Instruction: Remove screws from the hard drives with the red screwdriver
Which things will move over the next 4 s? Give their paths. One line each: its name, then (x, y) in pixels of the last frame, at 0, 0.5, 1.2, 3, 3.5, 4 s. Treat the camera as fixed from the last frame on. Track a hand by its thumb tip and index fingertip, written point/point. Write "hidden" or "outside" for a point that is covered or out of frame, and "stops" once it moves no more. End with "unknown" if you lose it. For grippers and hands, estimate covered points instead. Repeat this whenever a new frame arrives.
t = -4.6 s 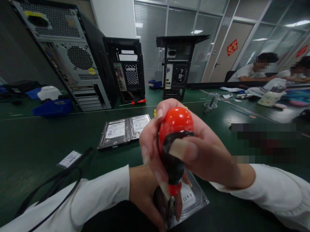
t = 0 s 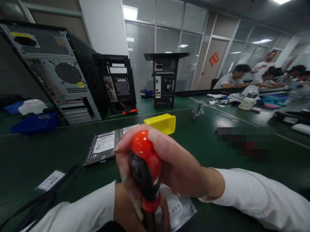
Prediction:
left hand: outside outside outside outside outside (164, 221)/(171, 213)

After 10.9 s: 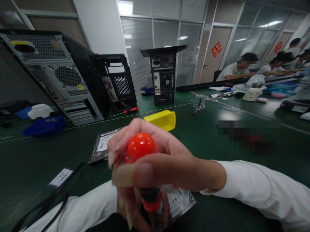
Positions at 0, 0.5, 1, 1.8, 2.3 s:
left hand: outside/(162, 230) outside/(158, 229) (156, 208)/(164, 201) (161, 231)/(170, 216) (158, 202)/(163, 198)

